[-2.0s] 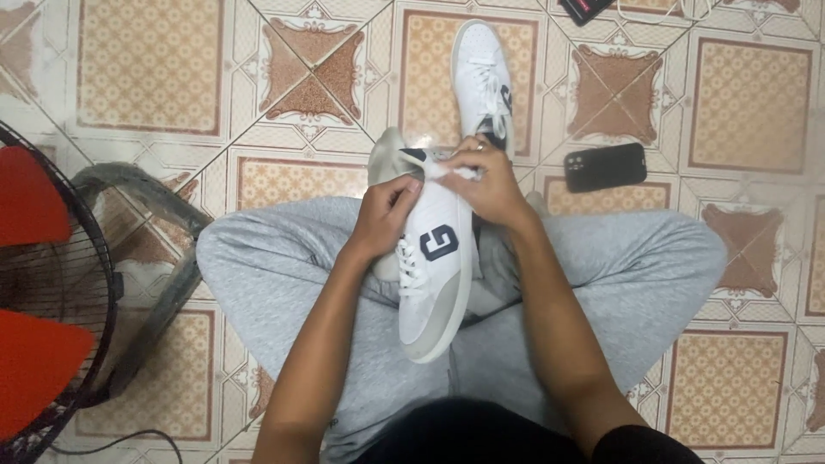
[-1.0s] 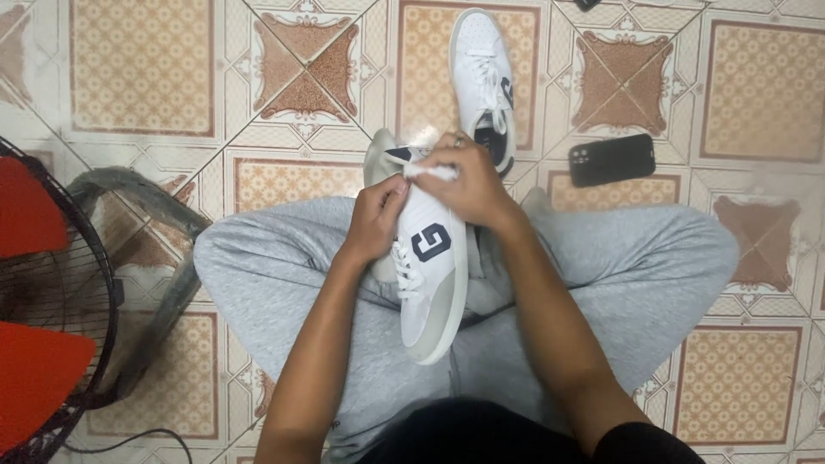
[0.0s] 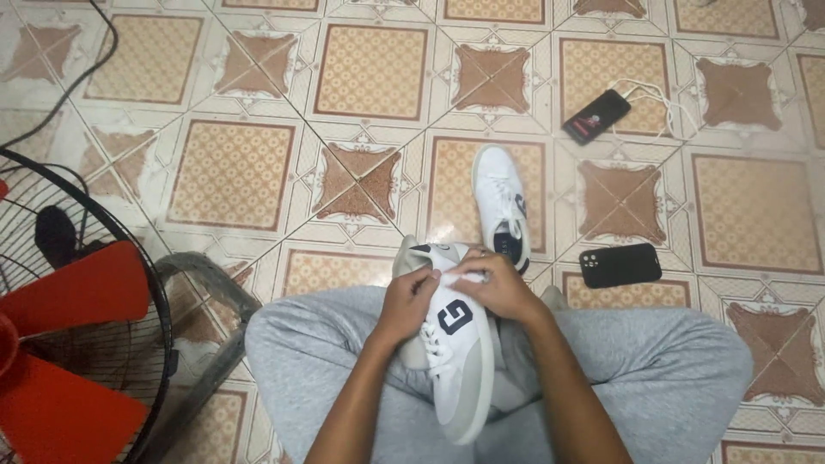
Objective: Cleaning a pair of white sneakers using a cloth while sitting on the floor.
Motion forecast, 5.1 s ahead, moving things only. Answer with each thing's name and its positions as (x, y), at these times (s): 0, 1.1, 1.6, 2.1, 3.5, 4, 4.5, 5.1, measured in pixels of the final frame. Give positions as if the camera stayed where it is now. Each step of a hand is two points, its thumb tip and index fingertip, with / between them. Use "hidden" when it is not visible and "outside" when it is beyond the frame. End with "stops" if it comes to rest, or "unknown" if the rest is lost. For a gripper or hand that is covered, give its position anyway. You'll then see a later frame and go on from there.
white sneaker with navy G logo: (459, 340) (462, 348) (459, 344) (458, 341) (459, 341) (460, 342) (475, 337) (481, 317)
white cleaning cloth: (460, 277) (453, 286) (464, 300) (475, 276) (447, 296) (448, 297) (466, 264) (538, 244)
left hand: (437, 270)/(439, 294) (430, 268)/(435, 303) (433, 270)/(431, 301) (437, 270)/(433, 302) (431, 268)/(428, 303) (430, 271)/(426, 306) (447, 290)/(434, 307) (457, 299)/(444, 295)
right hand: (448, 286)/(445, 276) (441, 292)/(440, 287) (454, 312)/(452, 305) (464, 287)/(460, 276) (440, 302)/(437, 294) (439, 306)/(437, 300) (451, 266)/(450, 258) (526, 247)/(533, 238)

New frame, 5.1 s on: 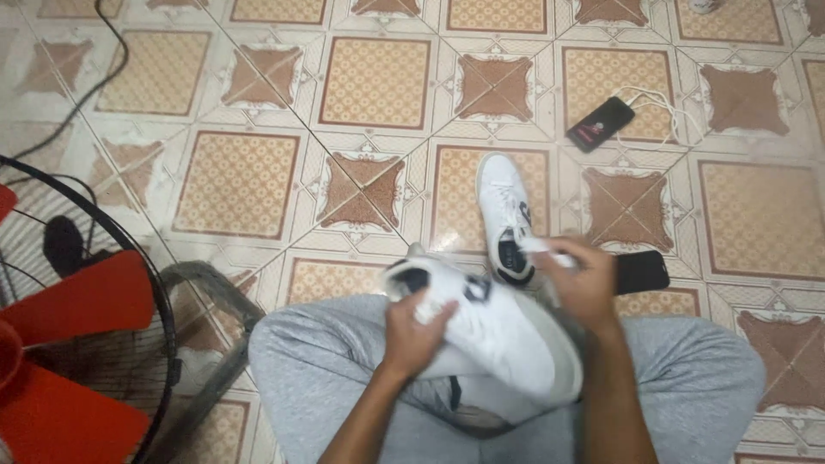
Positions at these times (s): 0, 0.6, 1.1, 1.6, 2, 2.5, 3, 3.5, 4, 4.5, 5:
white sneaker with navy G logo: (487, 325) (385, 231) (388, 223) (377, 227) (381, 225) (380, 233) (376, 231) (386, 230) (377, 235) (375, 234) (394, 217)
white cleaning cloth: (544, 250) (405, 290) (394, 261) (395, 303) (386, 225) (405, 312) (414, 260) (417, 227) (402, 286) (403, 319) (398, 224)
left hand: (462, 307)/(449, 303) (356, 254)/(379, 245) (358, 252)/(390, 238) (354, 250)/(382, 235) (359, 250)/(389, 236) (355, 252)/(384, 237) (344, 258)/(376, 235) (350, 261)/(383, 239) (343, 257)/(376, 234) (339, 259)/(376, 238) (359, 265)/(389, 239)
right hand: (532, 253)/(538, 244) (405, 296)/(400, 287) (399, 264)/(393, 258) (394, 307)/(390, 300) (389, 224)/(383, 221) (407, 315)/(404, 306) (415, 269)/(415, 259) (419, 230)/(416, 224) (409, 284)/(404, 281) (408, 321)/(400, 316) (406, 226)/(396, 220)

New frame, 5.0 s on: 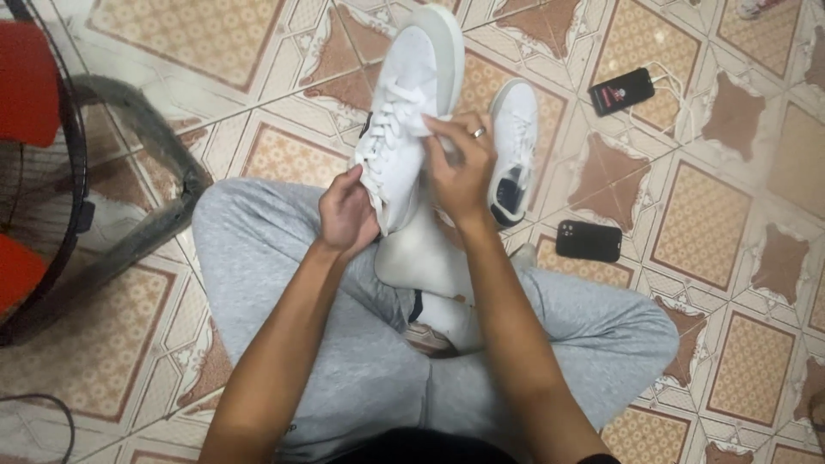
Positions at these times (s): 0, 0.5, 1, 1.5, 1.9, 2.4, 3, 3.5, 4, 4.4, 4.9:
white sneaker with navy G logo: (412, 116) (387, 126) (370, 124) (368, 120) (394, 139) (399, 136) (399, 135) (404, 145) (433, 177) (431, 198) (425, 195)
white cleaning cloth: (423, 125) (411, 195) (424, 181) (410, 181) (409, 220) (437, 194) (408, 181) (413, 210) (424, 245) (454, 258) (449, 260)
left hand: (358, 158)/(394, 140) (338, 153)/(381, 138) (335, 167)/(365, 138) (346, 154)/(358, 139) (363, 151)/(391, 145) (366, 148)/(388, 143) (371, 147)/(387, 141) (342, 177)/(396, 148) (333, 191)/(422, 177) (361, 194)/(420, 176) (355, 198)/(422, 189)
right hand: (428, 131)/(423, 119) (403, 196)/(408, 192) (429, 175)/(425, 171) (423, 150)/(413, 151) (429, 201)/(410, 196) (457, 164)/(450, 173) (421, 152)/(412, 155) (422, 197)/(415, 199) (445, 223)/(442, 215) (447, 252)/(456, 236) (453, 254)/(458, 237)

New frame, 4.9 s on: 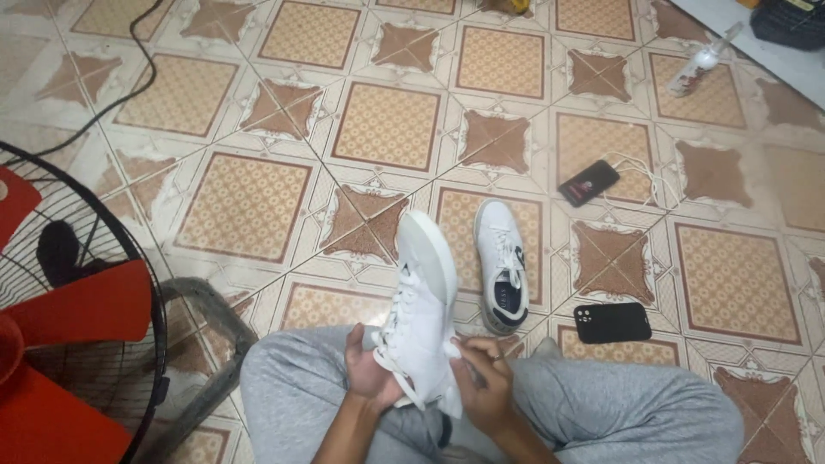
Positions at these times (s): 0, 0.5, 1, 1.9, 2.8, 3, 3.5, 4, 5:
white sneaker with navy G logo: (420, 309) (413, 306) (432, 307) (401, 293) (372, 283) stops
white cleaning cloth: (452, 365) (440, 372) (462, 321) (415, 304) (365, 337) stops
left hand: (359, 325)/(419, 305) (349, 324)/(417, 306) (387, 329)/(434, 314) (358, 314)/(407, 292) (353, 295)/(382, 285) stops
right hand: (455, 358)/(456, 341) (443, 366)/(444, 350) (471, 305)/(476, 297) (416, 299)/(413, 290) (368, 341)/(365, 334) stops

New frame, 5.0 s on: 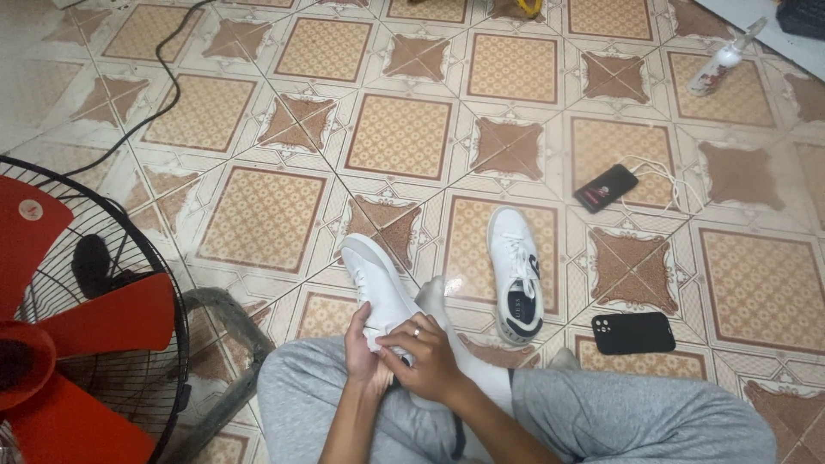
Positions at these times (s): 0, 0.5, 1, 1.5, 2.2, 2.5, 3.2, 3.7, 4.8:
white sneaker with navy G logo: (380, 294) (380, 293) (381, 294) (381, 293) (383, 298) (397, 286) (479, 299) (484, 322) (406, 287)
white cleaning cloth: (375, 343) (375, 343) (375, 344) (375, 344) (403, 332) (405, 339) hidden hidden (494, 374)
left hand: (368, 303)/(395, 294) (369, 302)/(394, 294) (369, 302)/(394, 295) (369, 303)/(395, 294) (371, 305)/(404, 297) (391, 322)/(429, 319) (509, 393)/(506, 341) (539, 408)/(516, 341) (442, 321)/(429, 315)
right hand: (379, 348)/(378, 342) (380, 348)/(377, 341) (380, 347)/(378, 341) (380, 348)/(378, 342) (401, 333)/(399, 324) (419, 334)/(415, 329) (500, 244)/(498, 247) (482, 246)/(483, 245) (500, 338)/(487, 342)

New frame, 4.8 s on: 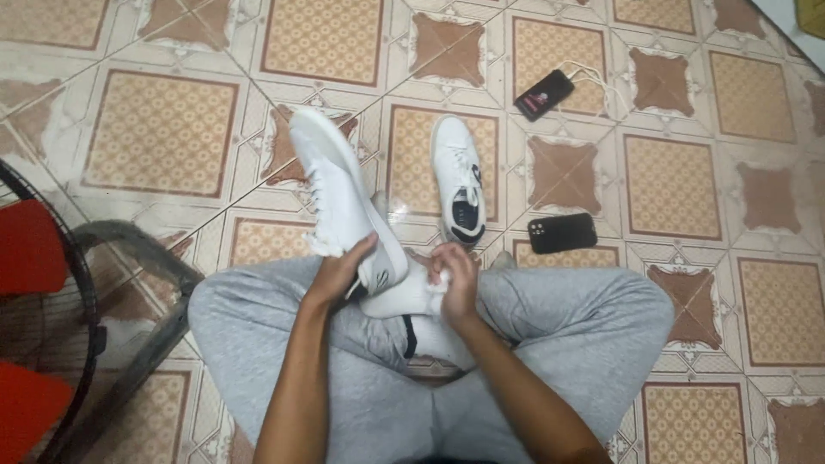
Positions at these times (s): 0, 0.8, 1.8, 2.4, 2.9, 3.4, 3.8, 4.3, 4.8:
white sneaker with navy G logo: (346, 204) (333, 222) (346, 229) (396, 246) (436, 242) (454, 229) (440, 218) (428, 203) (392, 205)
white cleaning cloth: (440, 282) (469, 249) (575, 229) (609, 236) stops
left hand: (387, 235)/(373, 232) (353, 216)/(337, 223) (415, 270)/(397, 257) (412, 287)/(390, 270) (408, 269)/(402, 292) (437, 206)/(420, 160) (405, 209)/(410, 167) (385, 173)/(402, 166) (368, 184)/(370, 174)
right hand: (445, 248)/(432, 254) (465, 254)/(470, 228) (571, 239)/(563, 219) (432, 232)/(407, 220) (455, 244)/(439, 257) (462, 247)/(472, 219) (441, 265)/(478, 223) (443, 256)/(481, 223) (469, 241)/(455, 219)

